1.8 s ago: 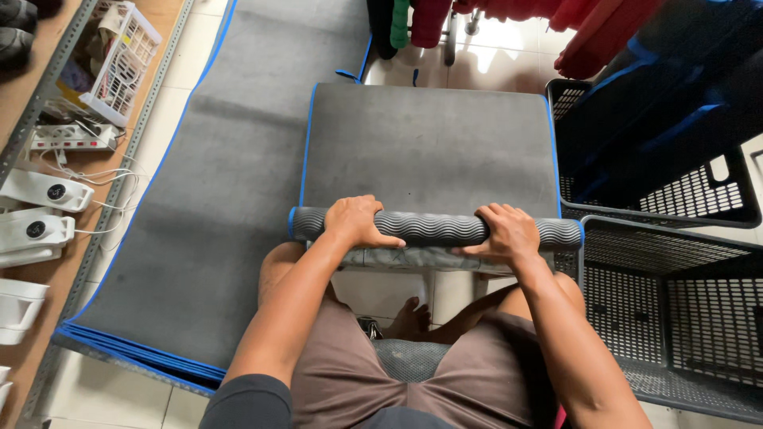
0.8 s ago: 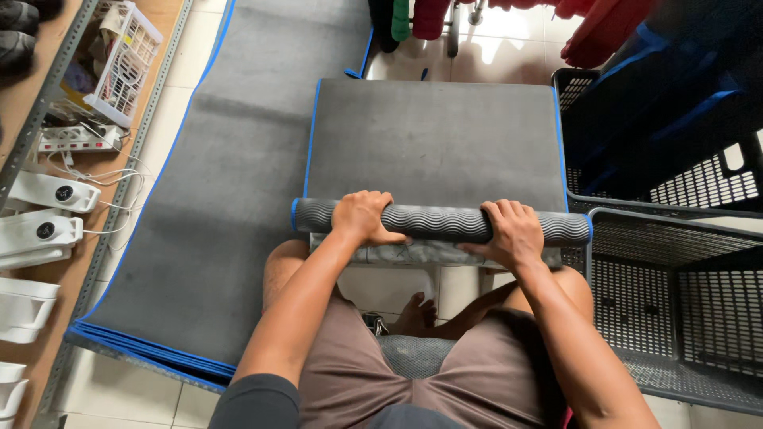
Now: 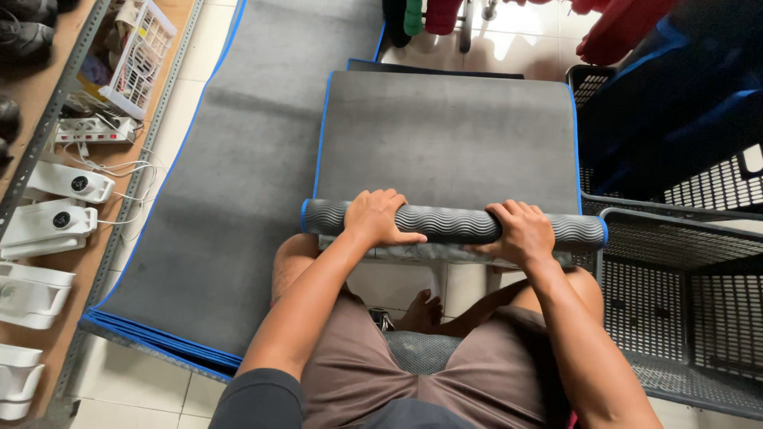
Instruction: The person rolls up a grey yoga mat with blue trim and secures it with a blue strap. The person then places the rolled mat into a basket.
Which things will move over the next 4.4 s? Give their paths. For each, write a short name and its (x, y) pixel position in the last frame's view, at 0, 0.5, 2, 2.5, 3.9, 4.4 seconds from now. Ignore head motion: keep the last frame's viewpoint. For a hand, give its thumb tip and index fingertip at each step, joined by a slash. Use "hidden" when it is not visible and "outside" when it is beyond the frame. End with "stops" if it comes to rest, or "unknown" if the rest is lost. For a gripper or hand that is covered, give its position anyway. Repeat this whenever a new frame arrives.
grey yoga mat with blue trim: (451, 184) (446, 183) (456, 168) (457, 171) (449, 174) (452, 181)
left hand: (423, 240)/(402, 208) (425, 243)/(403, 211) (422, 249)/(414, 208) (423, 251)/(418, 205) stops
right hand: (471, 249)/(489, 210) (469, 244)/(489, 205) (476, 249)/(496, 224) (483, 255)/(494, 224) (480, 243)/(493, 199) (480, 247)/(492, 205)

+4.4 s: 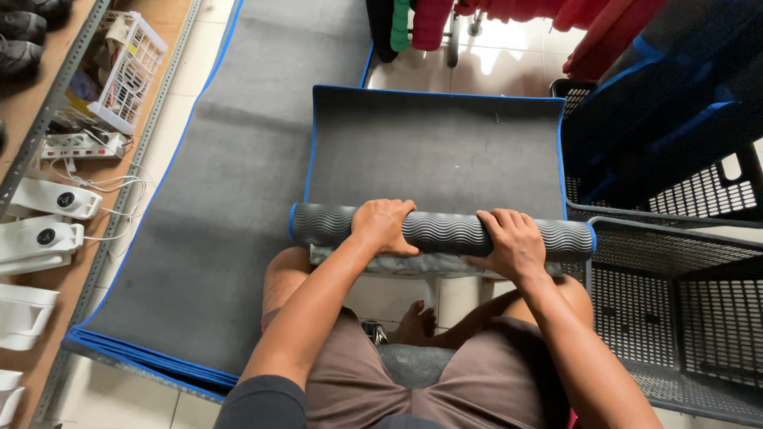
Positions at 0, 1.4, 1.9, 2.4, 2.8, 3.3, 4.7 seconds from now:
grey yoga mat with blue trim: (440, 193) (441, 211) (444, 215) (443, 217) (446, 216) (446, 213) (451, 204)
left hand: (418, 257)/(410, 214) (396, 243)/(413, 211) (384, 243)/(384, 206) (389, 250)/(388, 201) (398, 247)/(386, 204) (401, 237)/(392, 197) (423, 217)/(395, 183)
right hand: (469, 258)/(479, 216) (473, 265)/(473, 217) (470, 261)/(478, 219) (489, 259)/(489, 213) (487, 255)/(505, 207) (491, 248)/(509, 196) (505, 227)/(529, 192)

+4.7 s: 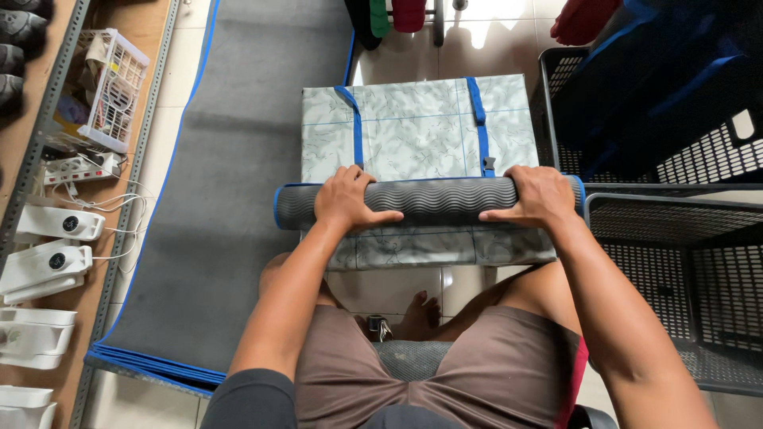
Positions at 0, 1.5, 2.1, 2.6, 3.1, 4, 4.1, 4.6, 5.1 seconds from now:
grey yoga mat with blue trim: (429, 200) (433, 253) (430, 246) (431, 256) (458, 263) (419, 230) stops
blue strap with buckles: (483, 138) (528, 222) (518, 222) (525, 239) (505, 253) (511, 233) (511, 232) (507, 239) (507, 243)
left hand: (400, 218)/(371, 184) (495, 250)/(505, 226) (480, 256)/(519, 215) (483, 277)/(521, 240) (485, 296)/(516, 238) (487, 253)/(499, 202) (485, 249)/(500, 200) (483, 250)/(512, 208) (482, 254)/(514, 215)
right hand: (487, 219)/(511, 180) (506, 236)/(521, 233) (513, 267)/(516, 250) (692, 262)/(677, 235) (492, 251)/(500, 242) (508, 261)/(498, 248) (508, 256)/(499, 243) (506, 247)/(498, 245) (499, 244)/(493, 247)

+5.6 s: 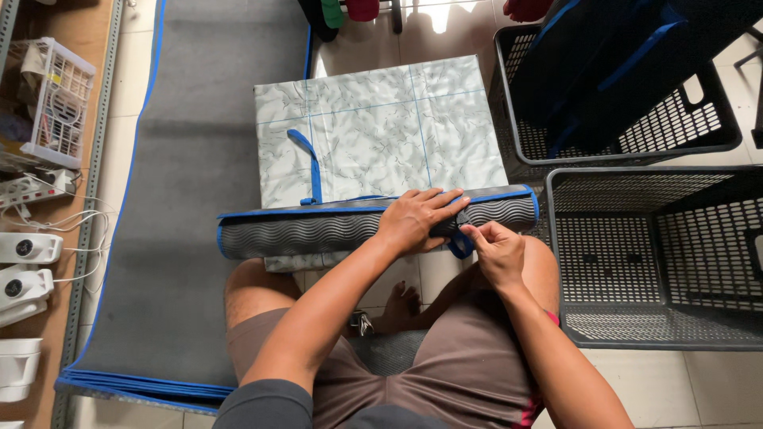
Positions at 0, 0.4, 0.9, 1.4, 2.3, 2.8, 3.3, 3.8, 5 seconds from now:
blue strap with buckles: (460, 229) (456, 232) (456, 220) (455, 223) (305, 199) (305, 208) (307, 218) (310, 217) (328, 249)
left hand: (444, 240)/(468, 199) (442, 241)/(468, 200) (445, 238)/(461, 192) (445, 248)/(452, 195) (298, 265)/(282, 218) (292, 266)/(279, 220) (297, 262)/(281, 218) (297, 266)/(277, 225) (340, 276)/(330, 291)
right hand: (464, 226)/(470, 237) (458, 223)/(462, 241) (452, 237)/(450, 248) (471, 237)/(478, 241) (443, 253)/(438, 197) (306, 250)/(315, 211) (328, 266)/(308, 222) (331, 252)/(297, 229) (339, 248)/(305, 205)

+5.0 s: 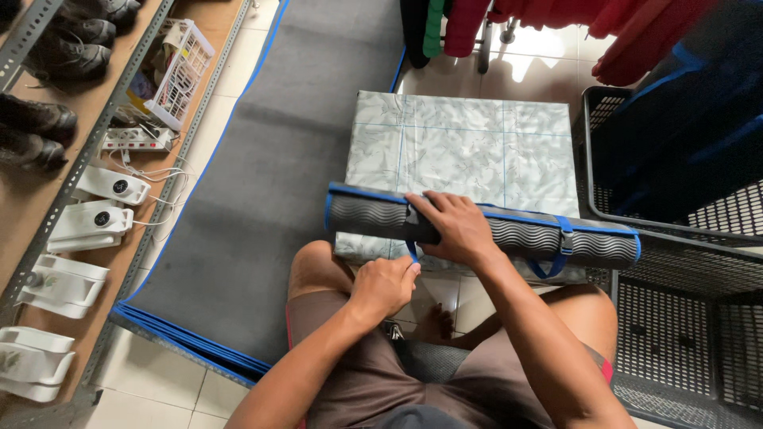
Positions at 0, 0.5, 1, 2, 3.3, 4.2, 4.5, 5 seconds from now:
blue strap with buckles: (412, 242) (407, 229) (403, 235) (399, 215) (407, 225) stops
left hand: (422, 268)/(407, 281) (411, 219)/(409, 230) (398, 251)/(403, 222) (410, 228)/(399, 225) (402, 222)/(404, 214) (401, 228)/(402, 225) (404, 221)/(404, 215) (405, 224)/(403, 212)
right hand: (425, 244)/(410, 196) (410, 252)/(407, 226) (417, 229)/(407, 223) (395, 201)/(393, 213) (412, 222)/(412, 219) (413, 216)/(407, 209) (414, 215)/(408, 207) (419, 215)/(413, 208)

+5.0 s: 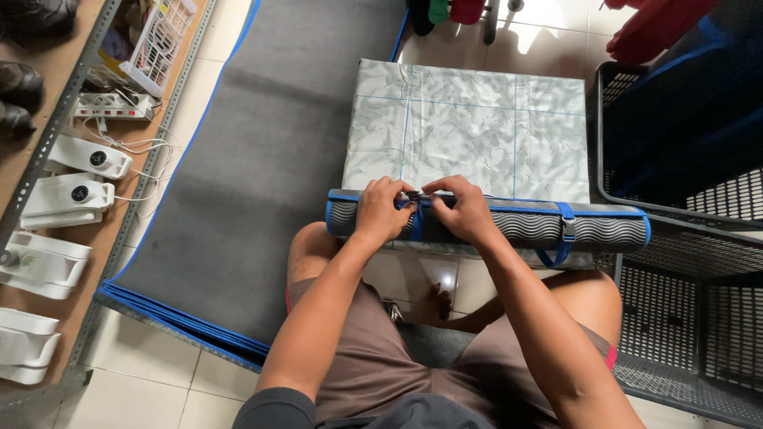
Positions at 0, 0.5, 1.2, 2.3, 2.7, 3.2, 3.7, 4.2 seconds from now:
grey yoga mat with blue trim: (491, 222) (492, 222) (491, 226) (492, 226) (485, 229) (489, 229) (494, 230) (610, 172)
blue strap with buckles: (418, 212) (417, 211) (419, 217) (417, 217) (418, 216) (421, 218) (419, 222) (477, 198)
left hand: (414, 207)/(411, 194) (414, 208)/(410, 199) (415, 223)/(418, 213) (415, 232)/(420, 220) (432, 257)/(407, 188) (392, 248)/(393, 194) (375, 237)/(395, 197) (464, 237)/(455, 182)
right hand: (430, 199)/(424, 191) (425, 205)/(427, 201) (428, 207)/(431, 205) (426, 207)/(426, 202) (485, 191)/(481, 174) (488, 262)/(493, 200) (491, 260)/(499, 206) (587, 217)/(689, 182)

